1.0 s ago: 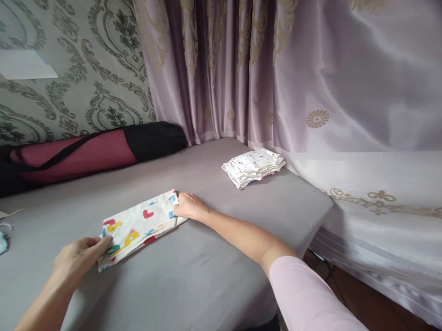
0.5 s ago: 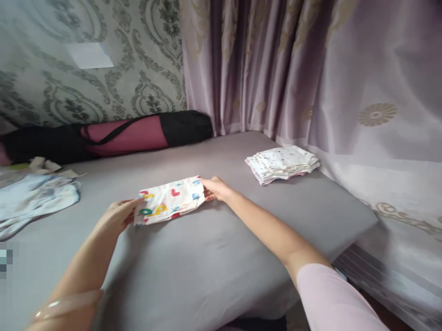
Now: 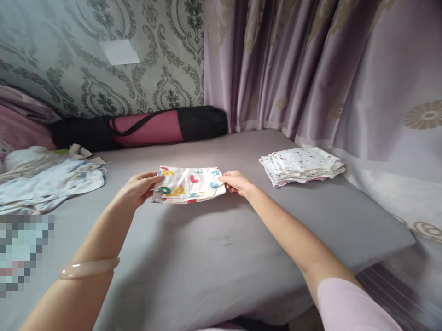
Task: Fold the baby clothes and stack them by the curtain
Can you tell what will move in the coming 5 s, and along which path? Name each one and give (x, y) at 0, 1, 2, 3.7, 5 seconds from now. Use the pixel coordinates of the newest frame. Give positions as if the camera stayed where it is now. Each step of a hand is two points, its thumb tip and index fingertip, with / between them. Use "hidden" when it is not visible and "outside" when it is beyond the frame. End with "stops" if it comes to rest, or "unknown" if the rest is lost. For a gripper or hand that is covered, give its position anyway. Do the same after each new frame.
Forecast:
folded white cloth with colorful print: (189, 184) (328, 140) (305, 151) (275, 152) (275, 152)

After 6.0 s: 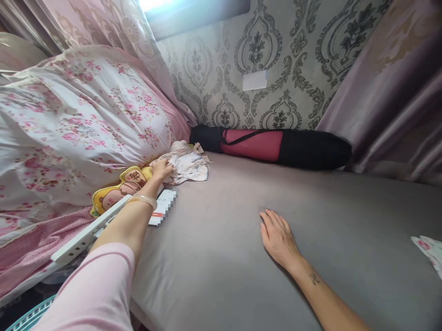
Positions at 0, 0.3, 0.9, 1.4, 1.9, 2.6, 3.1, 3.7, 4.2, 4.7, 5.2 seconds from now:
white baby top with blue trim: (181, 165) (188, 162) (242, 192) (259, 214) (294, 226) (285, 233) (286, 230) (297, 228) (303, 226) (296, 215) (300, 223)
left hand: (173, 165)/(172, 166) (187, 151)/(189, 153) (250, 161)/(245, 170) (291, 208)/(282, 198) (288, 217)/(286, 214) (289, 218)/(283, 225) (266, 199)/(264, 199) (275, 225)/(273, 221) (277, 207)/(271, 208) (267, 173)/(262, 175) (269, 150)/(264, 151)
right hand: (264, 225)/(260, 215) (265, 225)/(260, 215) (265, 223)/(261, 212) (280, 210)/(274, 208) (330, 220)/(324, 224) (294, 216)/(287, 217) (310, 208)/(308, 211) (322, 202)/(321, 206) (326, 202)/(324, 205) (332, 195)/(325, 195) (366, 164)/(353, 165)

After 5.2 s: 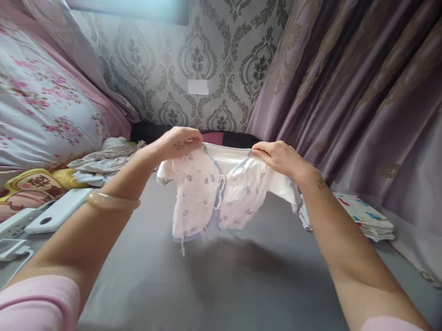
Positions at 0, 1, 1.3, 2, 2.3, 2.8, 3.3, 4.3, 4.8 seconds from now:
white baby top with blue trim: (222, 188) (228, 175) (232, 167) (229, 181) (229, 174) (225, 191) (227, 175) (217, 227) (216, 243)
left hand: (203, 142)/(201, 144) (211, 155)/(206, 155) (214, 145)/(210, 142) (210, 144)/(207, 147) (212, 151)/(213, 155) (211, 151)/(210, 154) (209, 144)/(206, 147) (192, 160)/(188, 161) (200, 194)/(198, 197)
right hand: (254, 150)/(251, 151) (255, 157)/(251, 158) (254, 150)/(251, 151) (256, 154)/(253, 157) (258, 166)/(252, 167) (257, 167)/(253, 166) (253, 150)/(253, 154) (259, 169)/(256, 173) (237, 199)/(238, 202)

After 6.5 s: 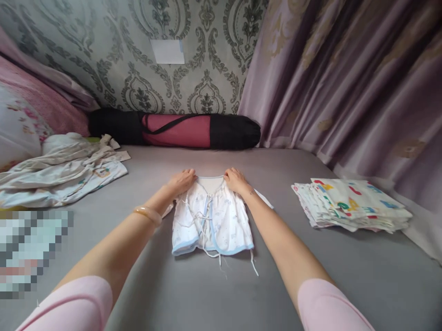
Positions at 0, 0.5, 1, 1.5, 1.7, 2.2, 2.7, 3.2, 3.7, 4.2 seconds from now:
left hand: (196, 178)/(193, 179) (220, 183)/(225, 184) (233, 187)/(235, 184) (240, 191)/(237, 183) (243, 193)/(236, 182) (239, 193)/(236, 181) (244, 194)/(236, 182) (233, 186)/(236, 183) (161, 195)/(160, 197) (158, 204)/(155, 204)
right hand: (226, 175)/(225, 176) (262, 193)/(267, 200) (267, 190)/(266, 187) (276, 184)/(273, 181) (278, 187)/(275, 182) (236, 188)/(235, 180) (260, 188)/(265, 182) (238, 189)/(236, 180) (236, 194)/(235, 183) (202, 184)/(204, 187)

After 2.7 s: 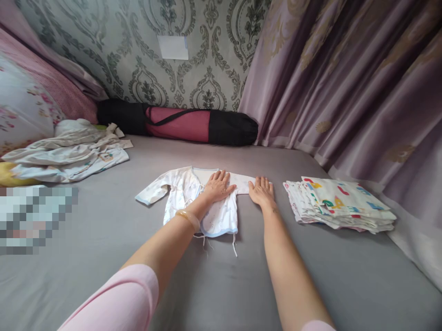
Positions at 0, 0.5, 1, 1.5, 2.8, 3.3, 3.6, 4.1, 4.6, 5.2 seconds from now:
left hand: (235, 186)/(229, 175) (225, 178)/(228, 176) (156, 181)/(156, 182) (154, 189)/(151, 188) (135, 171)/(139, 167) (138, 177)/(137, 172) (139, 175)/(139, 172) (135, 169)/(136, 172) (130, 170)/(132, 168) (135, 169)/(135, 168)
right hand: (251, 182)/(258, 178) (229, 181)/(229, 173) (227, 186)/(228, 176) (196, 174)/(198, 178) (196, 167)/(194, 166) (197, 167)/(195, 166) (193, 166)/(189, 168) (174, 174)/(184, 167) (175, 176)/(178, 165) (175, 176)/(179, 167)

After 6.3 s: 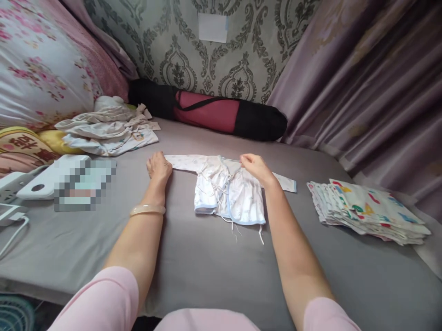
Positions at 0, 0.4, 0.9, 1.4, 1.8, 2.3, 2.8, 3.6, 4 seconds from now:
left hand: (163, 159)/(162, 153) (181, 161)/(180, 159) (200, 213)/(189, 210) (196, 207)/(195, 201) (190, 207)/(190, 204) (209, 202)/(208, 204) (218, 199)/(213, 199) (225, 194)/(224, 197) (229, 194)/(227, 196)
right hand: (240, 158)/(236, 158) (233, 190)/(237, 195) (263, 211)/(262, 204) (262, 220)/(259, 205) (273, 222)/(265, 214) (260, 210)/(256, 212) (229, 205)/(231, 199) (240, 187)/(235, 183) (236, 189)/(233, 182)

